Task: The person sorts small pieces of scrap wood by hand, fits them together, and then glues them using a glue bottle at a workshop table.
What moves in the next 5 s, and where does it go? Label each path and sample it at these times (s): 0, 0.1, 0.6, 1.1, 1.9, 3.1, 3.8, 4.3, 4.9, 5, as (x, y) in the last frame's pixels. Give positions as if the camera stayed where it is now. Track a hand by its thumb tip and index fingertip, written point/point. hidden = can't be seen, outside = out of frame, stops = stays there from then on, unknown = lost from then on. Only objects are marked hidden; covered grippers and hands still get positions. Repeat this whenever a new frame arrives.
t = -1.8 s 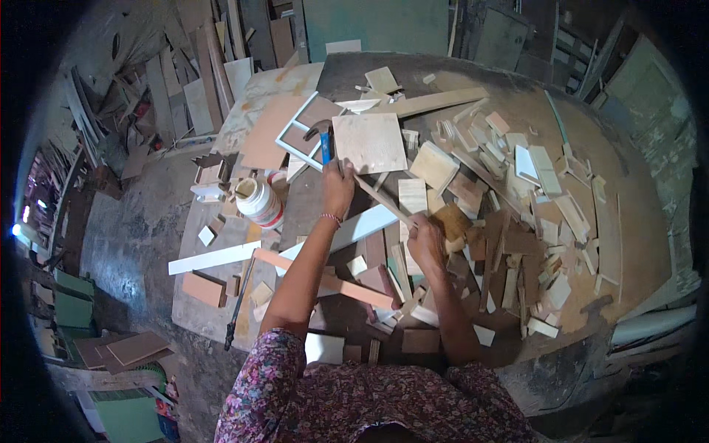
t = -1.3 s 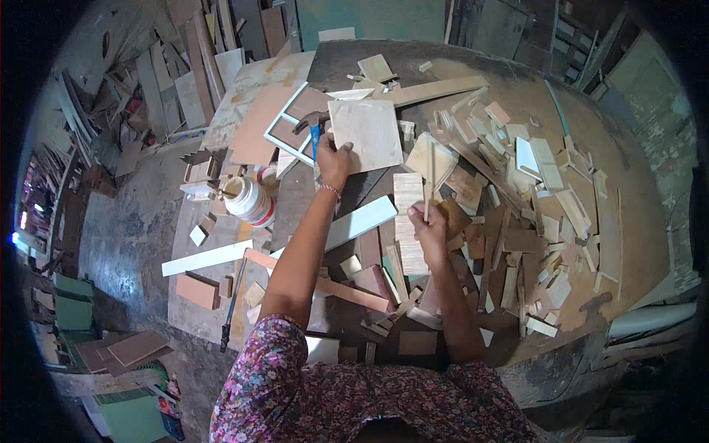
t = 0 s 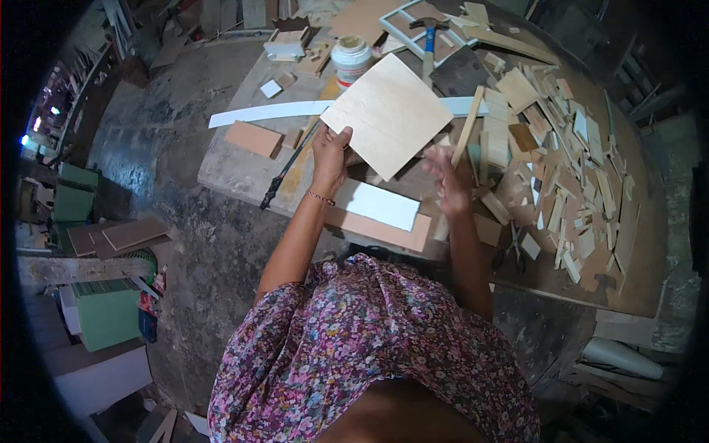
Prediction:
square plywood panel: (387, 116) (361, 121) (317, 138) (356, 154) (299, 176) (362, 223) stops
thin wooden stick: (468, 126) (432, 139) (431, 155) (426, 132) (370, 157) (367, 187) (366, 189) (370, 187) stops
wide white rectangular board: (378, 205) (378, 205) (381, 184) (407, 171) stops
left hand: (350, 128)/(346, 114) (324, 133)/(320, 118) (287, 151)/(286, 133) (314, 153)/(317, 134) (261, 157)/(265, 151) (336, 199)/(320, 178) (340, 199)/(330, 169) (340, 178)/(345, 173) stops
right hand: (443, 151)/(436, 150) (414, 173)/(402, 173) (408, 179)/(403, 177) (407, 160)/(419, 160) (376, 187)/(367, 194) (393, 208)/(395, 194) (395, 206)/(396, 197) (399, 202)/(400, 195) (405, 203)/(405, 195) (407, 204)/(408, 196)

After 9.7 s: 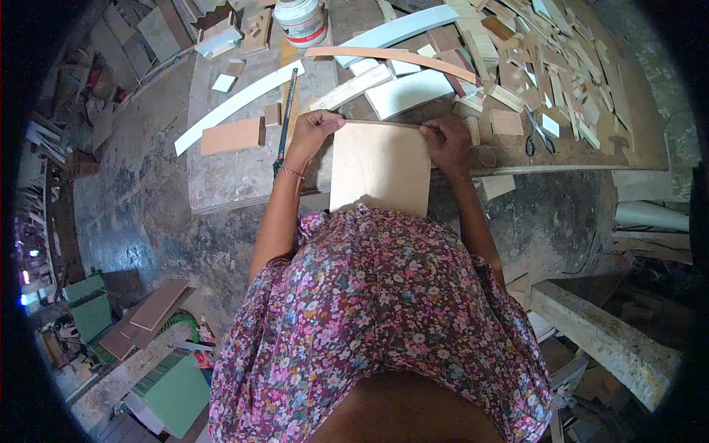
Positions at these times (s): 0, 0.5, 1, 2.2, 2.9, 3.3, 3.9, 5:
square plywood panel: (381, 168) (381, 170) (382, 174) (336, 166) (369, 138) (407, 118) (450, 89) (506, 63)
thin wooden stick: (383, 123) (382, 125) (379, 130) (317, 116) (352, 86) (387, 69) (365, 57) (387, 55)
wide peach rectangular board: hidden hidden hidden (403, 148) (436, 129) (423, 123) (403, 114) (403, 114)
left hand: (341, 123)/(341, 122) (341, 126)/(339, 127) (344, 142)/(339, 132) (274, 146)/(271, 142) (306, 120)/(302, 114) (339, 95)/(334, 90) (361, 53)/(349, 46) (501, 64)/(492, 62)
right hand: (424, 129)/(430, 124) (422, 130)/(428, 125) (420, 133)/(427, 128) (424, 169)/(418, 126) (429, 150)/(435, 111) (463, 113)/(454, 107) (496, 109)/(492, 99) (553, 79)/(551, 69)

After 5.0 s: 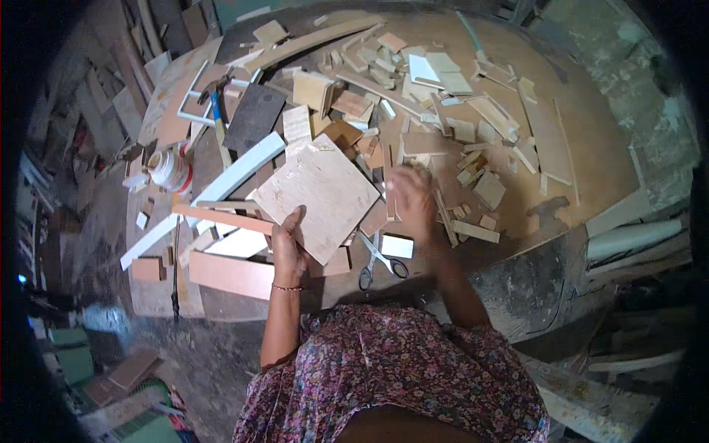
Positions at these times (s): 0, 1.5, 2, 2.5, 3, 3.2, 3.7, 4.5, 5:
square plywood panel: (317, 198) (482, 306) (480, 296) (462, 302) (467, 292) (471, 277) (469, 269) (479, 264) (478, 249)
left hand: (299, 209)/(304, 200) (488, 285)/(499, 261) (484, 277)/(504, 239) (475, 287)/(498, 247) (479, 275)/(488, 228) (478, 257)/(485, 218) (475, 239)/(479, 223) (474, 245)/(482, 229) (478, 231)/(480, 218)
right hand: (394, 189)/(391, 177) (518, 317)/(527, 312) (517, 307)/(533, 303) (489, 265)/(496, 266) (495, 245)/(496, 250) (504, 245)/(505, 249) (504, 261)/(509, 262) (510, 257)/(515, 256) (509, 261)/(507, 257)

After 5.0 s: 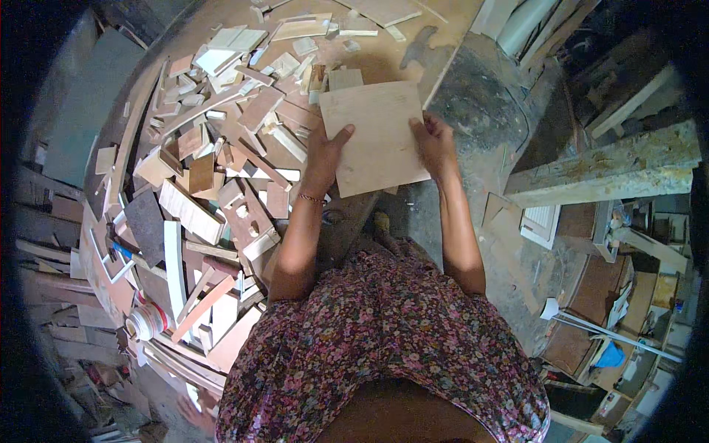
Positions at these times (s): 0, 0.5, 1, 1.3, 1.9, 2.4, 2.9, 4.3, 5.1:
square plywood panel: (374, 137) (359, 137) (297, 120) (289, 113) (314, 116) (326, 103) (313, 154) (233, 243) (162, 297)
small square wooden block: (346, 80) (346, 80) (346, 80) (345, 82) (344, 49) (315, 77) (296, 139) (199, 233) (163, 260)
small white-faced brown block: (260, 109) (260, 109) (260, 109) (260, 109) (260, 109) (260, 109) (254, 115) (193, 220) (157, 250)
left hand: (353, 127)/(348, 115) (338, 128)/(328, 115) (276, 120)/(262, 117) (265, 115)/(251, 109) (293, 112)/(283, 112) (300, 97)/(296, 101) (286, 152)/(282, 156) (200, 249)/(207, 245) (158, 315)/(157, 310)
right hand: (413, 120)/(410, 119) (387, 118)/(384, 110) (360, 80)/(361, 77) (354, 93)/(347, 64) (348, 65)/(346, 37) (331, 93)/(311, 62) (270, 117)/(251, 102) (215, 234)/(190, 199) (170, 264)/(159, 225)

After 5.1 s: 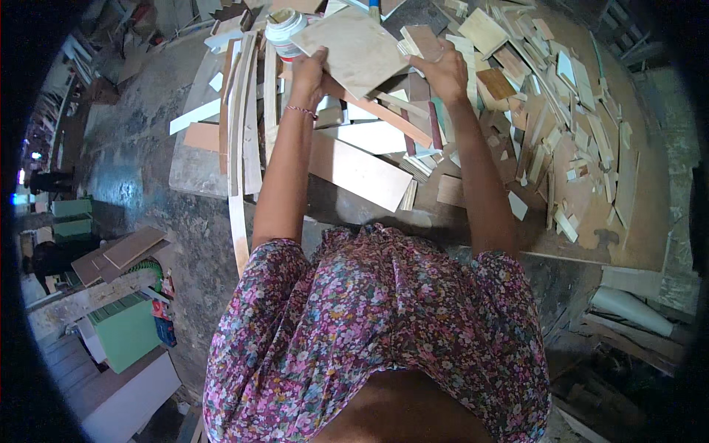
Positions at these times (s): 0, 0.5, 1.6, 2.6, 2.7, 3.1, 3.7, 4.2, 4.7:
square plywood panel: (350, 51) (358, 50) (328, 81) (360, 98) (366, 99) (373, 102) (400, 134) (386, 156) (376, 154)
small square wooden block: (408, 50) (408, 63) (398, 84) stops
small white-faced brown block: (423, 43) (429, 52) (430, 73) (457, 84) (455, 84) (423, 85) (439, 89) (386, 109) (368, 105)
left hand: (325, 48)/(326, 45) (340, 49)/(337, 58) (284, 85)/(285, 78) (318, 97)/(324, 84) (323, 95)/(329, 82) (355, 102)/(343, 85) (316, 112)/(369, 112) (371, 137)/(348, 96) (356, 138)/(338, 95)
right hand: (410, 61)/(444, 43) (413, 66)/(444, 53) (442, 74)/(429, 77) (469, 87)/(434, 83) (466, 87)/(433, 82) (438, 82)/(427, 92) (440, 100)/(448, 96) (398, 124)/(408, 107) (382, 118)/(391, 94)

